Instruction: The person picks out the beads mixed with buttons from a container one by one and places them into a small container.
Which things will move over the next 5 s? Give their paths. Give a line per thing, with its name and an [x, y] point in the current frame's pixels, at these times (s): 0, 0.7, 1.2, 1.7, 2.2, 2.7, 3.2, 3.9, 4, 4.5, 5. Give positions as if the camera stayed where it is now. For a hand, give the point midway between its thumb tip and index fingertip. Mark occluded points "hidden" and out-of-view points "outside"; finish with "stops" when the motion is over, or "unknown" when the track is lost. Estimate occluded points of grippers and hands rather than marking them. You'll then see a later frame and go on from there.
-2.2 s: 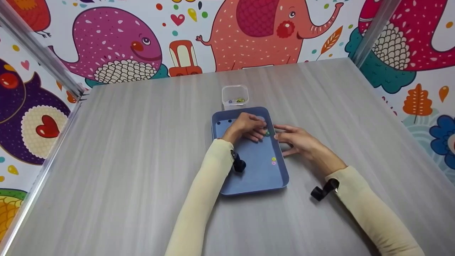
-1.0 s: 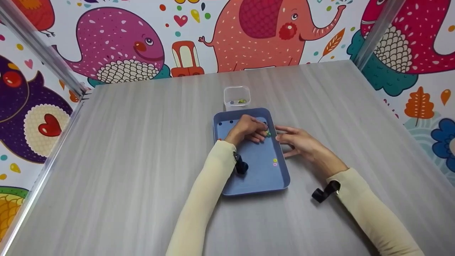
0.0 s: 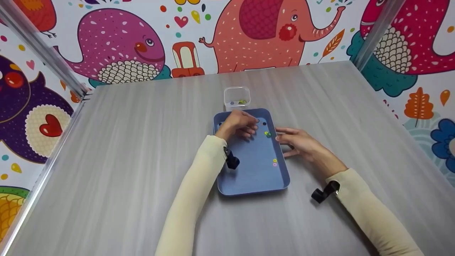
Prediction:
left hand: [256, 126] [247, 120] [242, 113] [236, 106] [228, 103] [227, 103] [227, 102] [231, 103] [233, 103] [239, 107] [248, 114]

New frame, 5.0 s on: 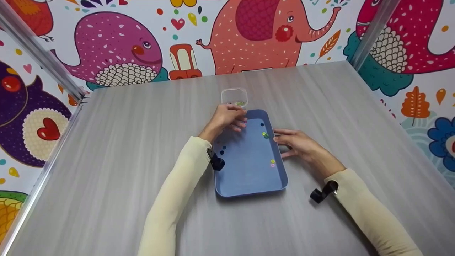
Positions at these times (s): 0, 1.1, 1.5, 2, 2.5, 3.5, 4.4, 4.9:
left hand: [245, 115] [258, 131] [263, 136] [267, 138] [267, 137] [268, 141] [261, 136] [258, 132]

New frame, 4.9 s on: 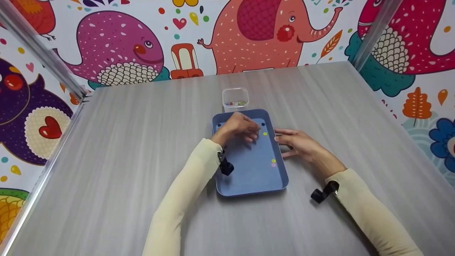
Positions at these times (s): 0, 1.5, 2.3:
left hand: [258, 132] [237, 107] [231, 104]

